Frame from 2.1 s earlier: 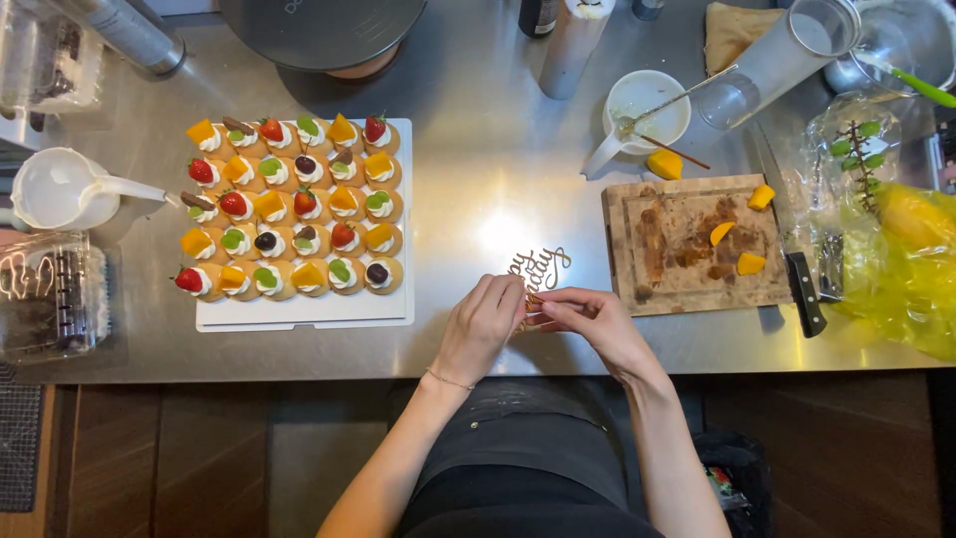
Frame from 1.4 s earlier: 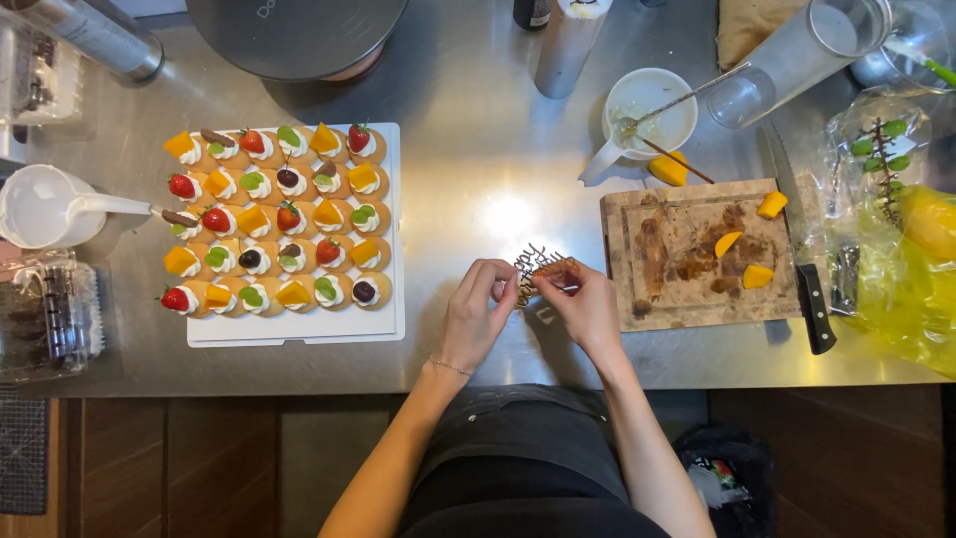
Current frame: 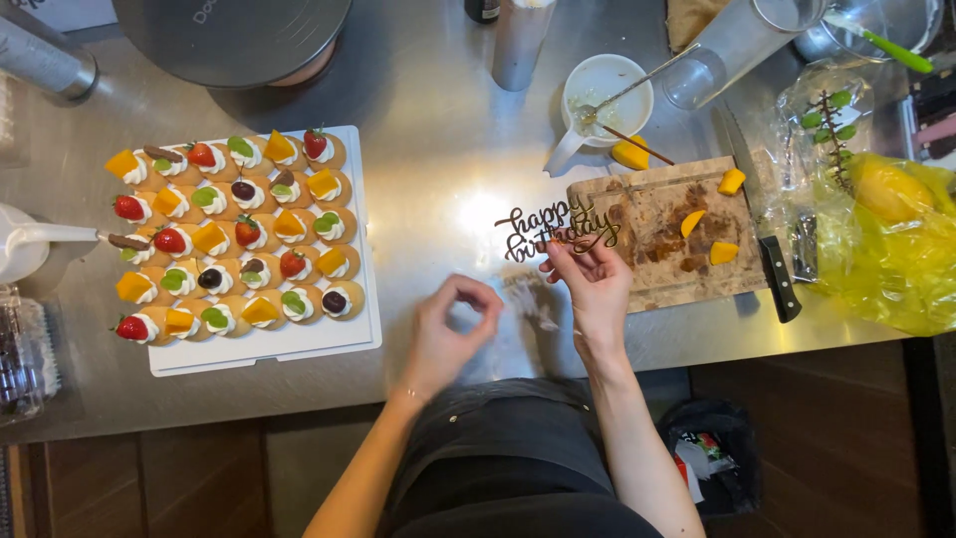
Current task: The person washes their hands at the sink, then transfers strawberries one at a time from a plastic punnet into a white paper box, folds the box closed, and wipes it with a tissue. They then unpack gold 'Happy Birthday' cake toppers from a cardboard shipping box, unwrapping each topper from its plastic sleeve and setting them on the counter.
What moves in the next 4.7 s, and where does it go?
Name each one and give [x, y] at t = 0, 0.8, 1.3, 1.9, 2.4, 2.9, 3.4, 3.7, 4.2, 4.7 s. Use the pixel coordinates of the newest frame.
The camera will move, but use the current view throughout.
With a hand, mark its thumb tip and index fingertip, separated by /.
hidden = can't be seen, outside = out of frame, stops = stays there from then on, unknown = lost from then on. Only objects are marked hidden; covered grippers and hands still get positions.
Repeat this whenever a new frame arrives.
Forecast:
gold happy birthday cake topper: [557, 229] [573, 225] [578, 251] [640, 490] outside outside outside outside outside outside
clear protective film scrap: hidden [485, 236] [503, 241] [614, 404] outside outside [879, 523] hidden hidden hidden
left hand: [495, 307]/[486, 298] [480, 251]/[477, 232] [501, 244]/[499, 238] [627, 438]/[640, 426] outside outside outside/[872, 516] [874, 529]/[861, 502] outside outside
right hand: [552, 249]/[554, 240] [564, 248]/[565, 234] [569, 276]/[569, 268] [582, 453]/[587, 433] outside outside outside outside outside outside

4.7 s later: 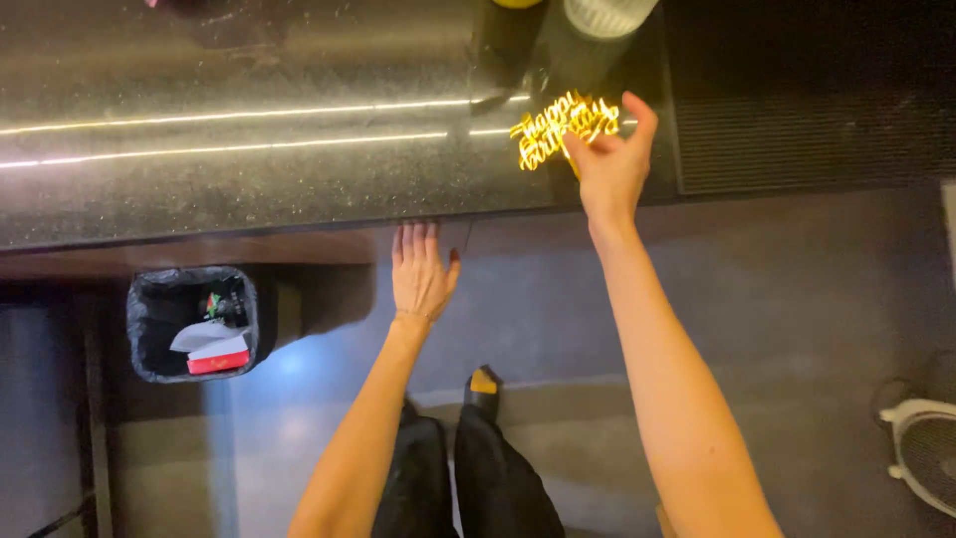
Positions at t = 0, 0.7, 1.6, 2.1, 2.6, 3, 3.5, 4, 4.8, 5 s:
gold happy birthday cake topper: [566, 129] [613, 113] stops
wooden cabinet door: [366, 242] [334, 344] [326, 369] [307, 400] stops
cardboard shipping box: hidden hidden [455, 394] [467, 258] [389, 176] [345, 153] [297, 120] [326, 96] [374, 69] [371, 74]
left hand: [450, 250]/[430, 220] [354, 500]/[354, 480] [351, 515]/[346, 507] [437, 436]/[359, 404] [365, 304]/[296, 274] [201, 275]/[233, 270] [197, 144]/[132, 144] [409, 152]/[282, 147] [350, 196]/[344, 191] [320, 202]/[314, 195]
right hand: [567, 138]/[623, 99] [502, 228]/[492, 242] [504, 433]/[503, 440] [507, 326]/[492, 315] [504, 196]/[546, 126] [500, 134]/[496, 129] [406, 193]/[387, 181] [353, 75]/[364, 72] [388, 152]/[374, 112] outside

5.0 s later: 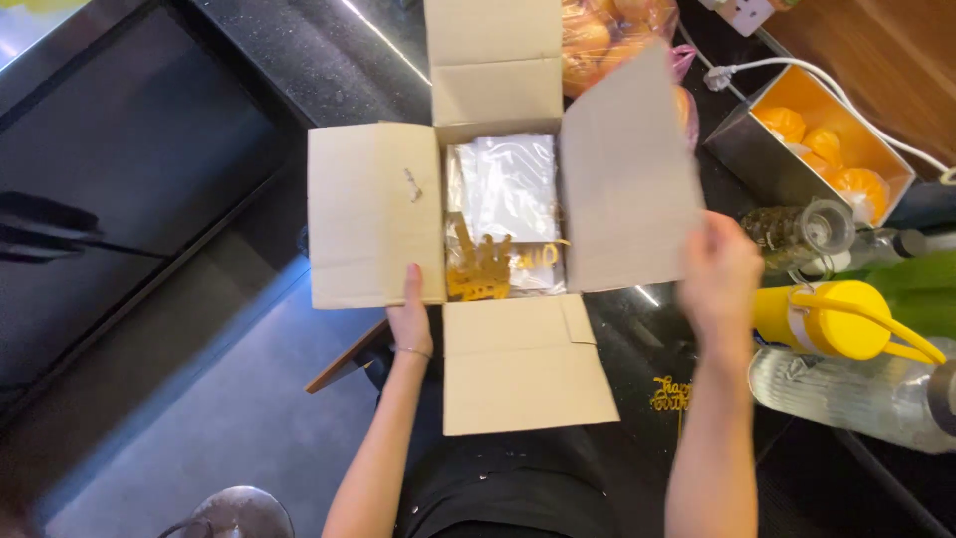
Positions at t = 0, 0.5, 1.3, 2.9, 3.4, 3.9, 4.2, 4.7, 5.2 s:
cardboard shipping box: [502, 217] [497, 197] [480, 215] stops
gold love cake topper: hidden hidden hidden hidden hidden hidden hidden [493, 247] [516, 201]
stack of toppers in plastic sleeves: [505, 187] [505, 187] [519, 146] [519, 146] [476, 154] [486, 151] [482, 148] [477, 143] [471, 144]
left hand: [411, 269]/[406, 257] [427, 271]/[417, 309] [485, 178]/[487, 153] [495, 151]/[489, 143] [469, 155]/[453, 136] [483, 159]/[452, 139] [478, 158]/[446, 145] [473, 151]/[440, 142] [468, 164]/[440, 149]
right hand: [693, 233]/[692, 218] [688, 255]/[699, 237] [550, 205]/[548, 196] [555, 212]/[545, 215] unknown

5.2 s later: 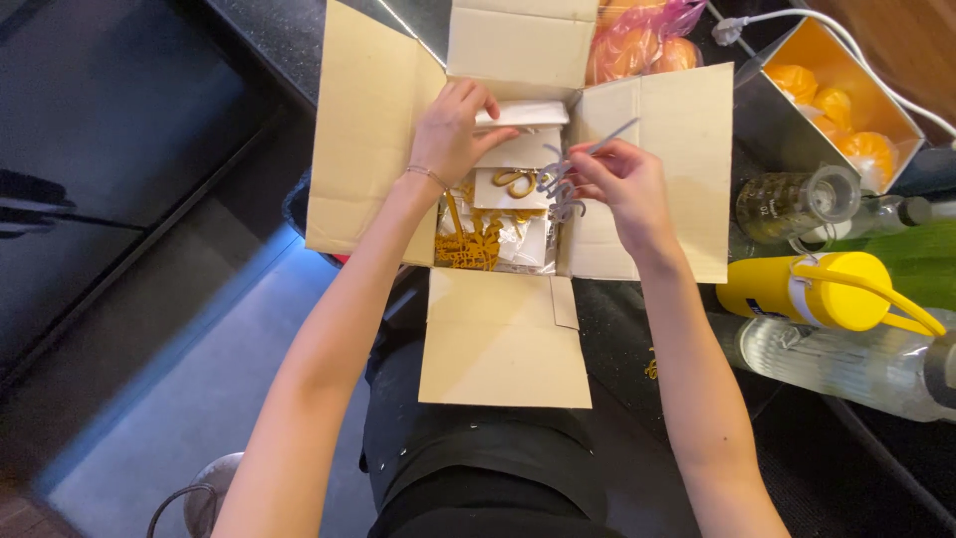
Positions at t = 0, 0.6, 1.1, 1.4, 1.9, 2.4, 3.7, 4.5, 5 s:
cardboard shipping box: [508, 182] [508, 182] [558, 210] [556, 216] [584, 220] [615, 197] stops
gold love cake topper: [565, 179] [512, 229] [318, 225] hidden hidden hidden hidden hidden hidden
stack of toppers in plastic sleeves: [523, 115] [561, 182] [561, 182] [561, 182] [561, 182] [559, 150] [527, 131] [484, 135] [490, 144]
left hand: [517, 136]/[490, 117] [477, 224]/[489, 216] [299, 215]/[300, 216] [280, 192]/[282, 191] [575, 261]/[585, 193] [515, 193]/[521, 158] [454, 171]/[459, 146] [429, 171]/[419, 155] [481, 192]/[449, 157]
right hand: [580, 158]/[574, 151] [505, 268]/[528, 251] [507, 249]/[507, 206] [516, 267]/[516, 228] [453, 331]/[445, 288] [537, 240]/[555, 225] [511, 212]/[528, 196] [544, 184]/[557, 175] [483, 184]/[480, 175]

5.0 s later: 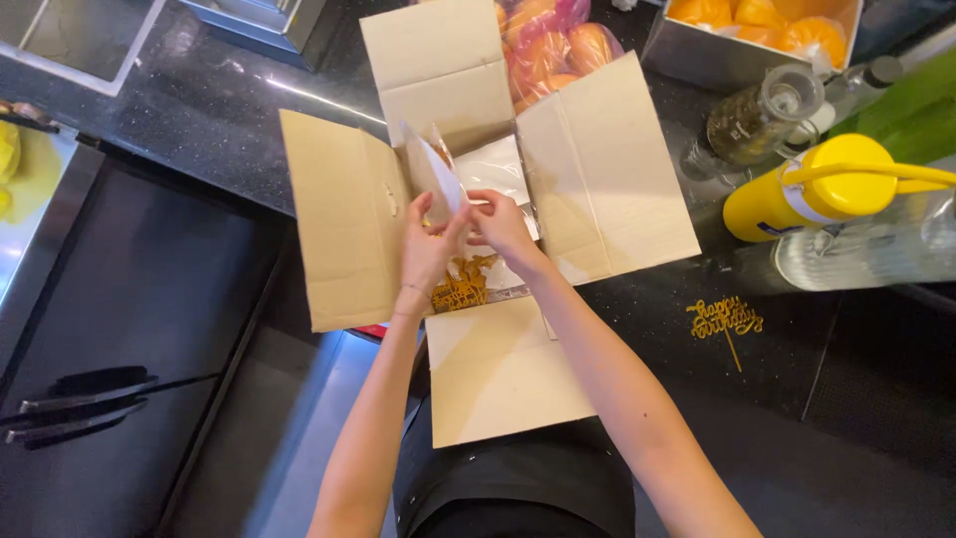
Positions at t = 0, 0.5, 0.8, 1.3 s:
stack of toppers in plastic sleeves: [436, 176] [455, 158] [469, 164] [604, 255]
sleeved gold birthday toppers on white cards: hidden [533, 155] [585, 175] [704, 263]
left hand: [463, 212]/[429, 191] [475, 231]/[441, 189] [458, 234]/[445, 212] [555, 306]/[575, 275]
right hand: [466, 203]/[466, 194] [544, 209]/[551, 200] [614, 233]/[623, 218] [741, 332]/[751, 308]

